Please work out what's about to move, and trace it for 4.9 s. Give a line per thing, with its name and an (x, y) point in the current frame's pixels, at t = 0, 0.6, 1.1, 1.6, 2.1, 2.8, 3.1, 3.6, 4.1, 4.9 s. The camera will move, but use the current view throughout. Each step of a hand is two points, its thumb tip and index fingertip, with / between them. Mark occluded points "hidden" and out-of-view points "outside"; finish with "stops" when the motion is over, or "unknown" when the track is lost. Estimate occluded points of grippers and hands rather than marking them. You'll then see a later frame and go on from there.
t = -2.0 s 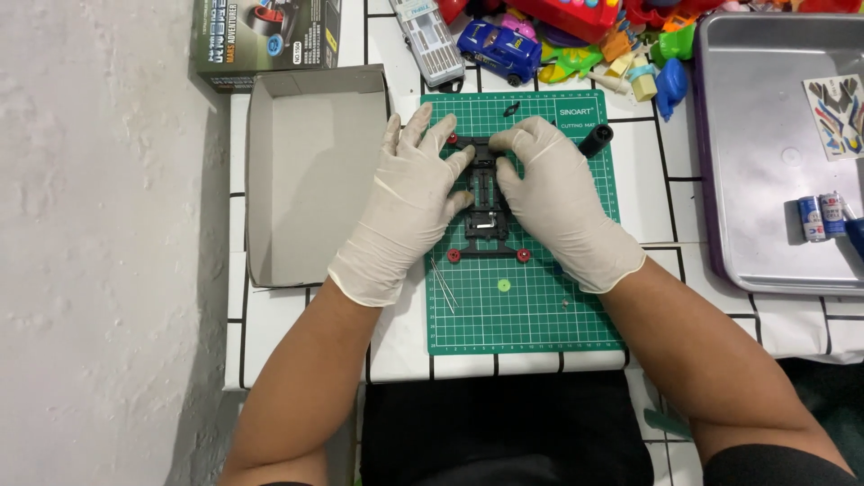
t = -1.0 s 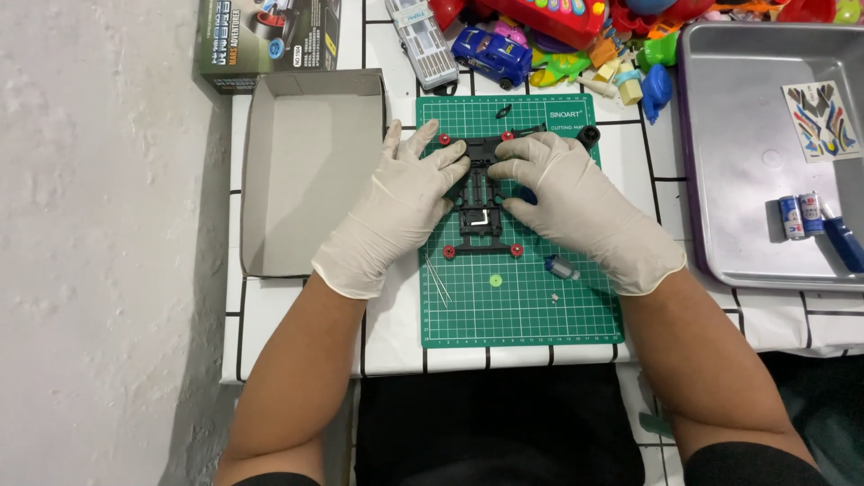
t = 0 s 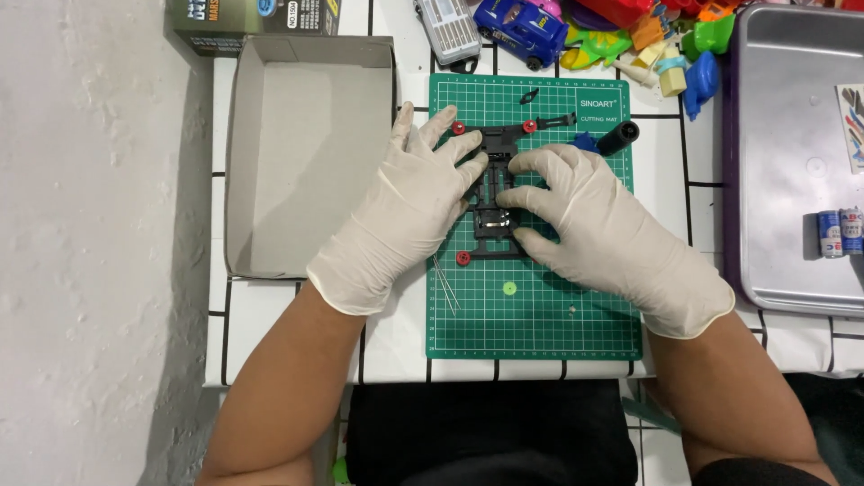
tiny metal contact clip: (571, 311) (571, 311) (555, 266) (534, 207) hidden hidden hidden hidden (509, 192) hidden
left hand: (466, 199)/(485, 160) (490, 156)/(491, 123) (507, 173)/(507, 140) (523, 209)/(539, 174) (525, 188)/(529, 162) (518, 189)/(521, 177) (522, 196)/(523, 182) (520, 197)/(518, 187) (495, 195)/(509, 157) (467, 204)/(475, 199)
right hand: (516, 229)/(502, 199) (561, 180)/(567, 180) (576, 310)/(571, 299) (545, 207)/(540, 203) (511, 174)/(507, 175) (511, 194)/(518, 176) (510, 203)/(514, 187) (509, 200)/(515, 188) (519, 195)/(520, 193) (486, 210)/(491, 208)

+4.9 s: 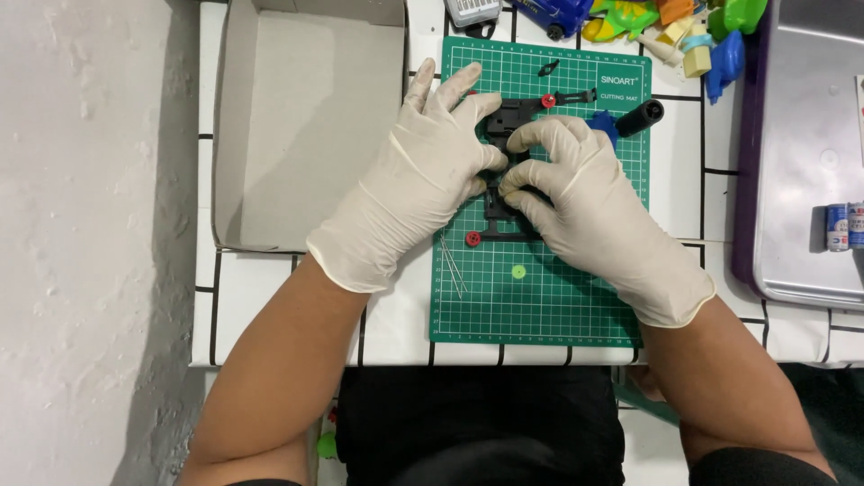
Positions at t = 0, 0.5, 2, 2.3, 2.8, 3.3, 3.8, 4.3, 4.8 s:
left hand: (480, 182)/(491, 176) (477, 173)/(481, 176) (480, 178)/(488, 159) (483, 177)/(494, 156) (477, 179)/(502, 146) (478, 178)/(507, 146) (518, 114)/(512, 98) (523, 147)/(468, 167) (504, 276)/(470, 285)
right hand: (504, 189)/(510, 186) (505, 181)/(511, 177) (504, 187)/(502, 173) (508, 186)/(504, 176) (545, 187)/(516, 180) (577, 156)/(542, 156) (644, 125)/(656, 150) (772, 116)/(769, 172) (703, 183)/(703, 249)

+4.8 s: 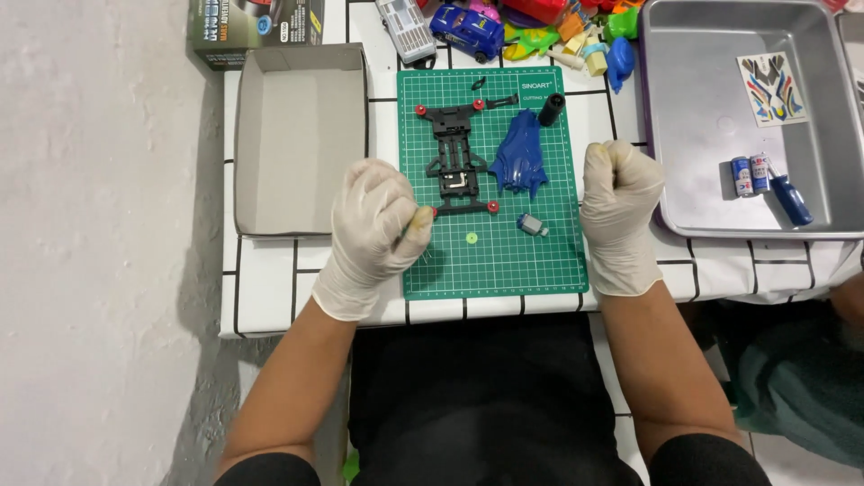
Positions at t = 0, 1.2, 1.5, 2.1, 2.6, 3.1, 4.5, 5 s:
left hand: (425, 205)/(410, 224) (432, 233)/(434, 222) (432, 230)/(435, 221) (433, 229)/(439, 215) (432, 224)/(436, 210) (412, 219)/(414, 203) (419, 210)/(418, 208) (428, 222)/(426, 208)
right hand: (592, 142)/(602, 192) (562, 175)/(564, 203) (557, 178)/(564, 205) (553, 188)/(555, 170) (545, 189)/(547, 160) (549, 187)/(548, 161) (709, 168)/(715, 144) (522, 229)/(529, 202)

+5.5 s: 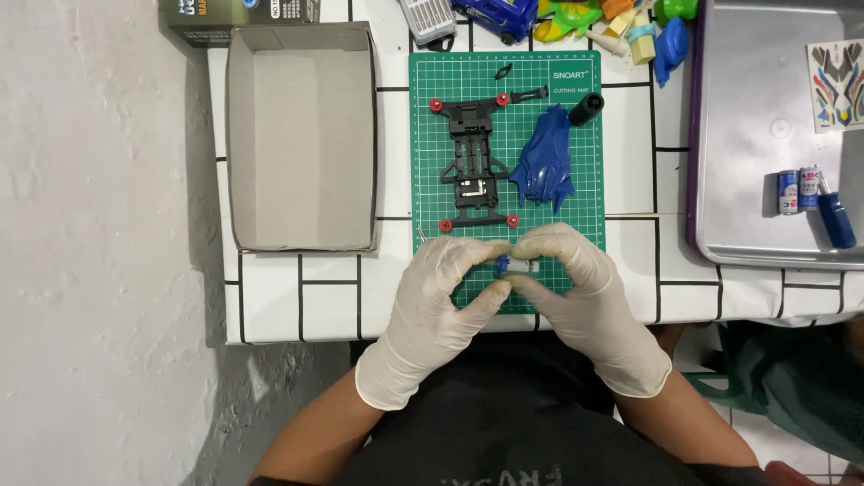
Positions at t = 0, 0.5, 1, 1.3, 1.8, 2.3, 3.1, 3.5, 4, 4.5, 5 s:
small silver motor with blue cap: (514, 265) (504, 300) (523, 204) (485, 191) (476, 191) (476, 191) (470, 193) (470, 194) (474, 192) (476, 199) (476, 199)
left hand: (520, 286)/(508, 245) (504, 311)/(508, 283) (469, 239)/(452, 152) (476, 229)/(458, 147) (473, 219)/(459, 160) (471, 220)/(459, 164) (468, 221)/(459, 166) (469, 222)/(459, 167) (472, 220)/(460, 166) (470, 229)/(468, 180) (471, 228)/(467, 184)
right hand: (499, 277)/(511, 254) (509, 317)/(501, 293) (517, 222)/(512, 182) (486, 200)/(476, 171) (480, 196)/(467, 176) (476, 195)/(471, 181) (482, 197)/(484, 195) (480, 198)/(474, 190) (485, 194)/(482, 191) (537, 196)/(528, 177) (520, 213)/(512, 193)

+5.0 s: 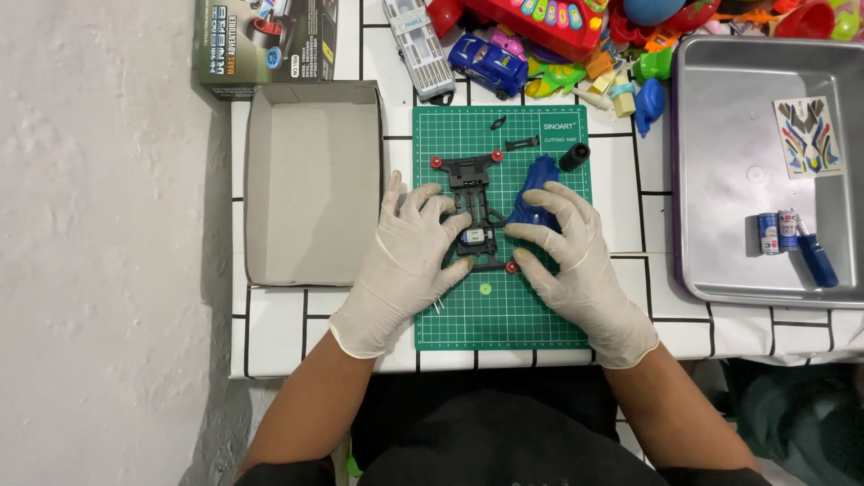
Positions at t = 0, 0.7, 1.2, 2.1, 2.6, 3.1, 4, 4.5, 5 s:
black toy car chassis with red rollers: (473, 212) (476, 211) (475, 214) (472, 215) (473, 212) (466, 212) (478, 203) (483, 190) (486, 195)
blue and white AA battery: (768, 232) (768, 232) (770, 225) (470, 201) (471, 201) (465, 204) (467, 203) (486, 184) (460, 242)
left hand: (470, 263)/(466, 222) (469, 264)/(474, 220) (473, 265)/(471, 222) (452, 215)/(466, 160) (456, 217)/(464, 162) (451, 216)/(462, 153) (456, 209)/(478, 133) (484, 185)/(483, 106) (477, 166)/(488, 151)
right hand: (515, 249)/(508, 230) (660, 222)/(658, 199) (761, 230)/(780, 231) (482, 212)/(464, 193) (484, 211)/(468, 192) (479, 219)/(467, 201) (473, 228)/(501, 152) (502, 214)/(529, 145) (491, 200)/(511, 159)

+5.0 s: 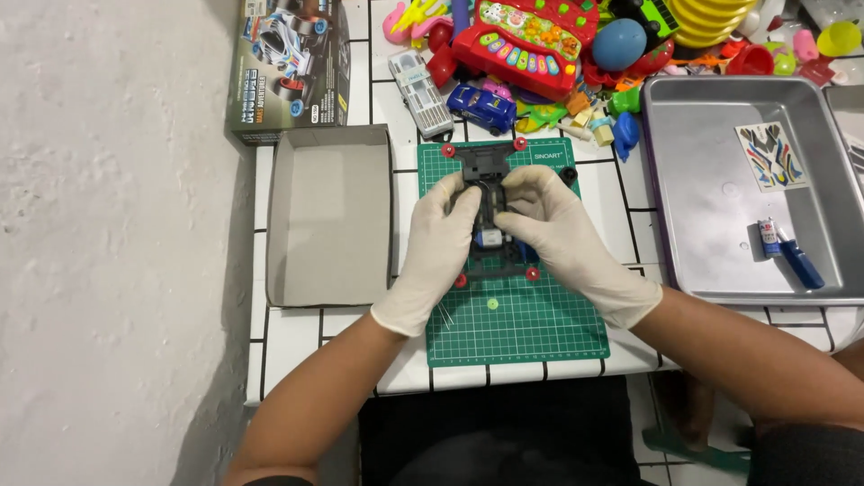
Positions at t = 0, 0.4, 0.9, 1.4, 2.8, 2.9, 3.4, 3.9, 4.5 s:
black toy car chassis with red rollers: (490, 212) (468, 172) (474, 172) (475, 193) (475, 201) (476, 201) (482, 204) (481, 201) (479, 193)
small silver motor with blue cap: (490, 238) (476, 196) (480, 198) (480, 217) (481, 224) (481, 225) (488, 229) (486, 228) (483, 221)
blue and white AA battery: (470, 252) (454, 293) (453, 304) (498, 158) (475, 184) stops
left hand: (481, 186)/(489, 174) (449, 155)/(449, 143) (445, 167)/(448, 154) (453, 174)/(470, 164) (456, 173)/(476, 174) (456, 176)/(477, 174) (459, 179)/(478, 172) (462, 178)/(479, 167) (470, 179)/(473, 160)
right hand: (495, 218)/(510, 181) (497, 216)/(492, 198) (463, 313)/(451, 296) (510, 169)/(499, 146) (481, 207)/(475, 183) (484, 204)/(476, 181) (488, 203)/(489, 178) (481, 207)/(488, 186) (487, 199)/(484, 190)

